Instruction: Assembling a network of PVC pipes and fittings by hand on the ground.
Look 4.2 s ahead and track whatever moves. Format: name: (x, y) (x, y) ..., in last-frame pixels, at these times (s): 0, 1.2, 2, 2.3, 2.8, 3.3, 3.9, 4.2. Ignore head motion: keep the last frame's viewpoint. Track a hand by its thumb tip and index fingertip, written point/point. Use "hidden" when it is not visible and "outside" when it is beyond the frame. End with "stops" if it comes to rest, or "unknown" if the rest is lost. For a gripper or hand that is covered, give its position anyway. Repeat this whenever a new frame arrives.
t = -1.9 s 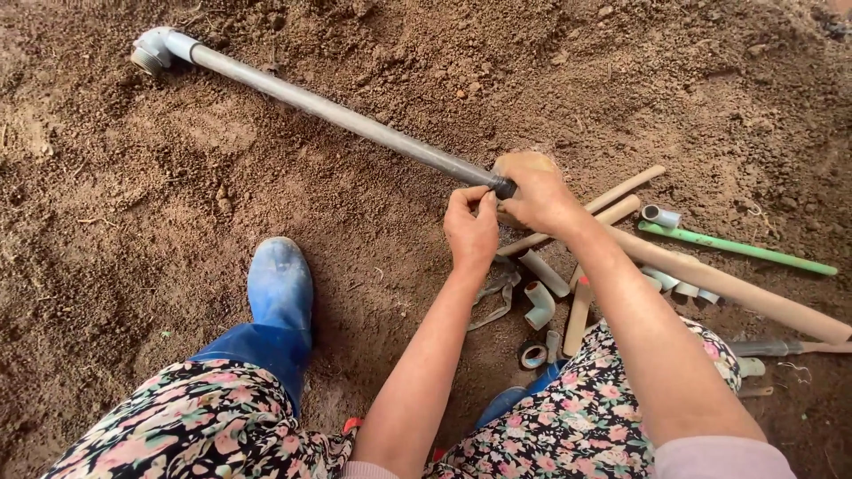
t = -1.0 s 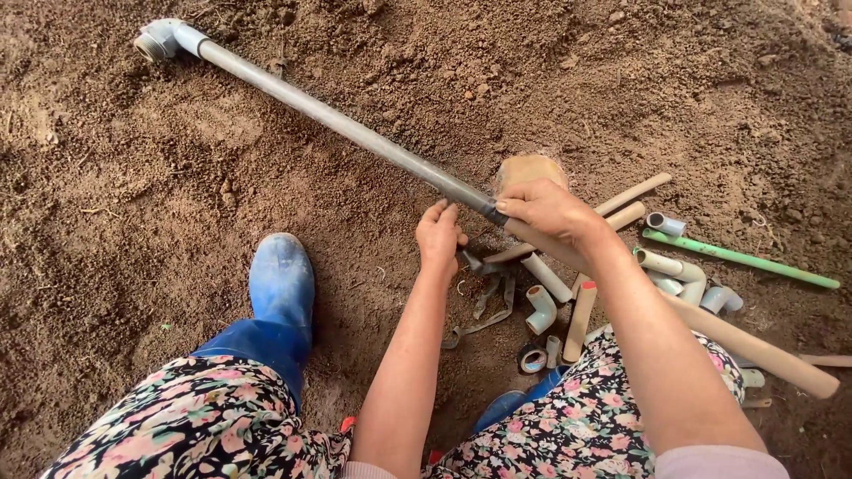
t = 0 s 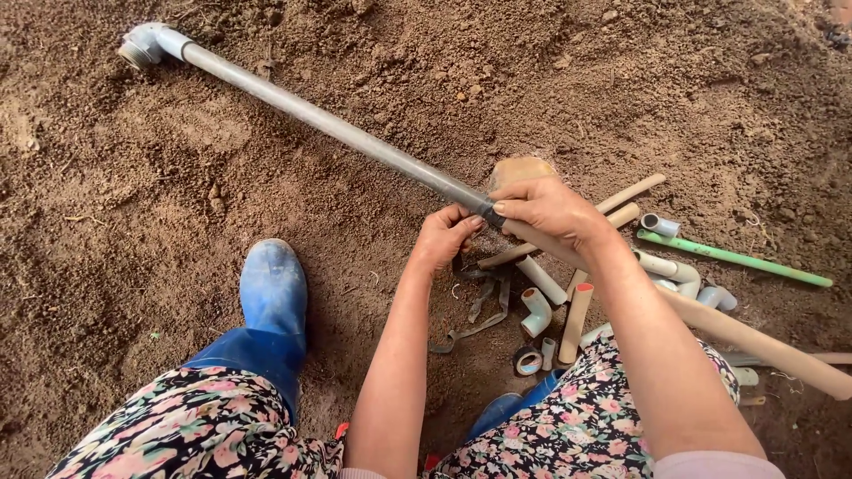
long gray and tan pipe with elbow fitting: (487, 210) (482, 203) (471, 214) (470, 209) (472, 209) (483, 214) (520, 181) (523, 194)
black rubber strip: (481, 225) (490, 210) (488, 154) (486, 151) (479, 167) (487, 184) (465, 215) (478, 218)
left hand: (477, 220)/(478, 219) (498, 191)/(499, 210) (517, 132)/(505, 75) (478, 158)/(476, 155) (467, 203)/(463, 172) (483, 218)/(484, 216) (506, 267)/(499, 264) (490, 246)/(485, 232)
right hand: (497, 207)/(489, 194) (497, 222)/(495, 216) (486, 229)/(485, 225) (485, 221)/(494, 213) (490, 213)/(496, 213) (494, 227)/(497, 213) (542, 203)/(540, 177) (545, 216)/(541, 191)

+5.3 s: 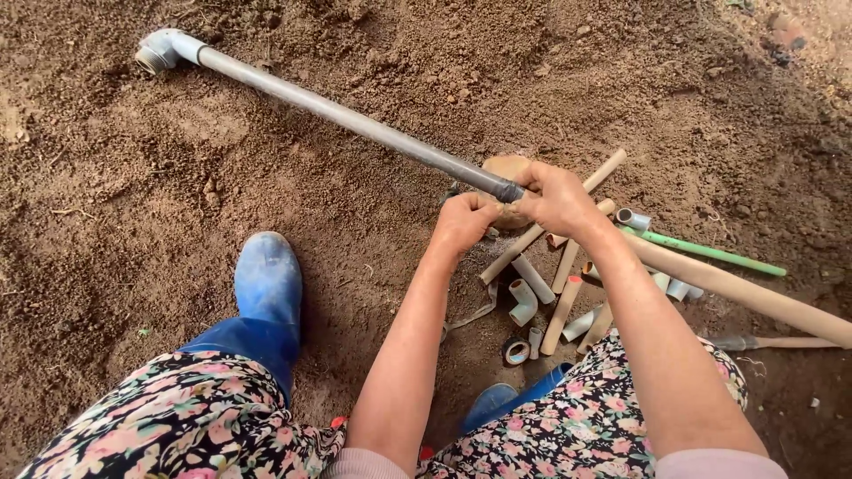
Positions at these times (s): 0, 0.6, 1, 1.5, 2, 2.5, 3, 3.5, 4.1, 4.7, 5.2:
long gray and tan pipe with elbow fitting: (503, 190) (503, 188) (500, 191) (503, 200) (499, 196) (495, 202) (502, 201) (494, 208) (492, 213) (487, 212) (486, 211)
black rubber strip: (493, 205) (500, 198) (497, 202) (495, 213) (466, 209) (472, 220) (487, 212) (487, 215) (488, 224) (485, 214) (486, 217)
left hand: (501, 208)/(496, 217) (498, 194)/(500, 207) (497, 203)/(483, 204) (496, 209)/(479, 206) (460, 217)/(456, 220) (454, 207)/(459, 212) (466, 201)/(471, 199) (503, 221)/(501, 213) (500, 205)/(500, 205) (489, 201)/(485, 189) (486, 219)/(486, 209)
right hand: (513, 215)/(518, 187) (507, 210)/(515, 193) (508, 210)/(513, 194) (521, 195)/(514, 204) (519, 194)/(514, 207) (511, 197)/(508, 212) (517, 198)/(512, 212) (514, 196)/(507, 203) (509, 200)/(505, 208) (504, 205)/(497, 204) (503, 210)/(503, 207)

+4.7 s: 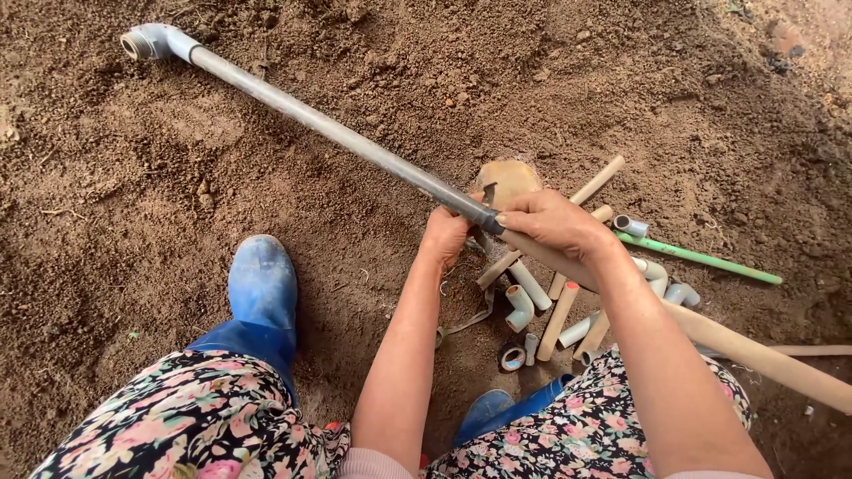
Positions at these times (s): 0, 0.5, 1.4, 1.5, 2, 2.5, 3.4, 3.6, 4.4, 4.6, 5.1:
long gray and tan pipe with elbow fitting: (487, 220) (486, 219) (497, 207) (498, 209) (490, 204) (492, 206) (488, 225) (489, 233) (491, 240) (498, 243) (554, 297)
black rubber strip: (485, 221) (485, 224) (487, 226) (490, 228) (501, 210) (495, 207) (481, 216) (460, 230) (464, 237) (484, 247) (552, 314)
left hand: (489, 209)/(485, 196) (485, 226)/(485, 216) (484, 249)/(474, 249) (489, 247)/(479, 250) (515, 195)/(506, 214) (502, 181)/(497, 196) (489, 167)/(484, 173) (463, 246)/(453, 238) (484, 254)/(480, 252) (493, 265)/(487, 262) (553, 312)/(543, 309)
right hand: (504, 214)/(497, 212) (504, 218)/(503, 215) (514, 214)/(506, 197) (512, 216)/(506, 199) (500, 220)/(498, 207) (502, 220)/(501, 211) (505, 231)/(506, 227) (500, 233)/(505, 231) (499, 250)/(505, 244) (503, 256)/(505, 238) (563, 329)/(557, 296)

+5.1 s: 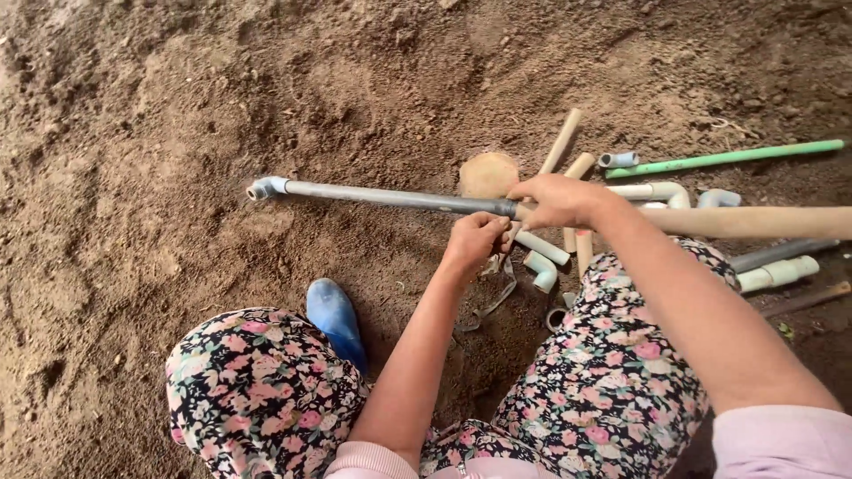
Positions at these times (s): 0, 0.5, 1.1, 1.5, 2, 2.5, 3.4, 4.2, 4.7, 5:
long gray and tan pipe with elbow fitting: (506, 209) (504, 198) (499, 203) (491, 209) (487, 207) (488, 203) (489, 197) (495, 195) (489, 200) (487, 202)
black rubber strip: (509, 221) (508, 208) (492, 184) (488, 198) (483, 215) (486, 214) (496, 182) (486, 198) (482, 206) (480, 208)
left hand: (502, 217)/(505, 223) (510, 211)/(511, 219) (500, 150)/(493, 169) (474, 152)/(475, 156) (505, 227)/(487, 222) (499, 228)/(500, 237) (491, 145)/(489, 158) (440, 188)/(450, 200) (484, 213)/(464, 198) (483, 215)/(475, 211)
right hand: (526, 228)/(515, 209) (535, 209)/(519, 191) (533, 201)/(510, 175) (535, 204)/(505, 197) (523, 222)/(501, 203) (521, 219)/(499, 194) (521, 211)/(517, 196) (537, 198)/(499, 180) (531, 217)/(498, 191) (530, 221)/(495, 193)

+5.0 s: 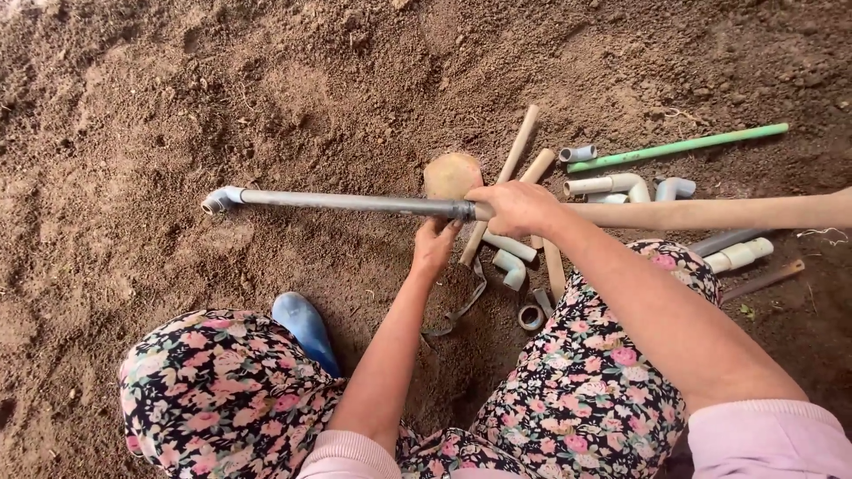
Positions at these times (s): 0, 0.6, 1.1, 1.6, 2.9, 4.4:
black rubber strip: (458, 216) (464, 210) (463, 201) (462, 199) (468, 223) (464, 216)
left hand: (461, 222)/(454, 218) (456, 219)/(455, 236) (454, 191)/(452, 205) (464, 186)/(454, 193) (468, 230)/(467, 224) (453, 211)/(458, 224)
right hand: (504, 227)/(469, 201) (507, 217)/(470, 197) (507, 208)/(471, 201) (507, 213)/(475, 203) (499, 239)/(467, 212) (469, 233)/(462, 207)

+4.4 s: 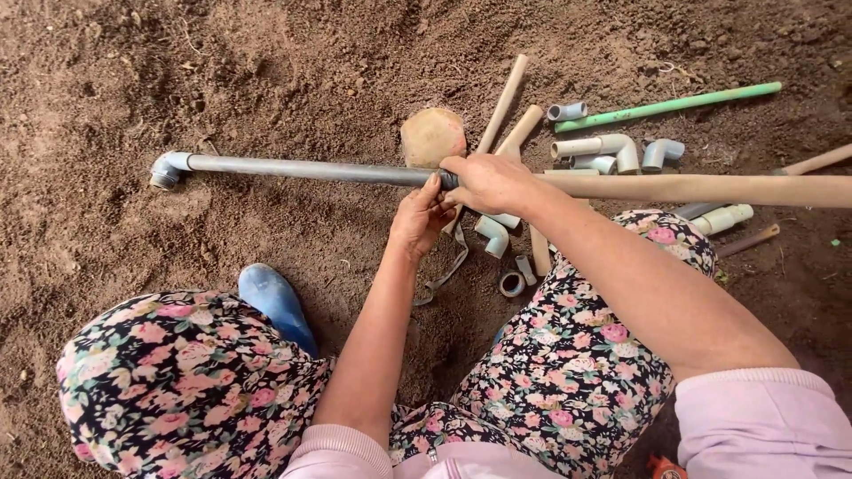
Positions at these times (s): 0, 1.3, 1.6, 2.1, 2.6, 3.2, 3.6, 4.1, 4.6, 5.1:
long gray and tan pipe with elbow fitting: (445, 180) (427, 147) (409, 140) (346, 163) (375, 143) (377, 143) (342, 158) (257, 189) (234, 192) (245, 202)
black rubber strip: (446, 180) hidden hidden (348, 163) (378, 142) (380, 142) (346, 159) (258, 188) (236, 190) (247, 200)
left hand: (434, 174)/(440, 188) (416, 141)/(427, 150) (393, 136)/(400, 140) (332, 157)/(341, 162) (371, 135)/(374, 146) (371, 134)/(369, 147) (334, 150)/(333, 162) (247, 182)/(249, 191) (221, 186)/(229, 189) (226, 198)/(241, 212)
right hand: (451, 198)/(444, 169) (436, 148)/(430, 159) (409, 125)/(409, 133) (481, 278)/(478, 267) (522, 316)/(523, 288) (494, 308)/(496, 294) (559, 176)/(587, 140) (466, 194)/(483, 154) (449, 218)/(456, 190) (461, 259)/(469, 237)

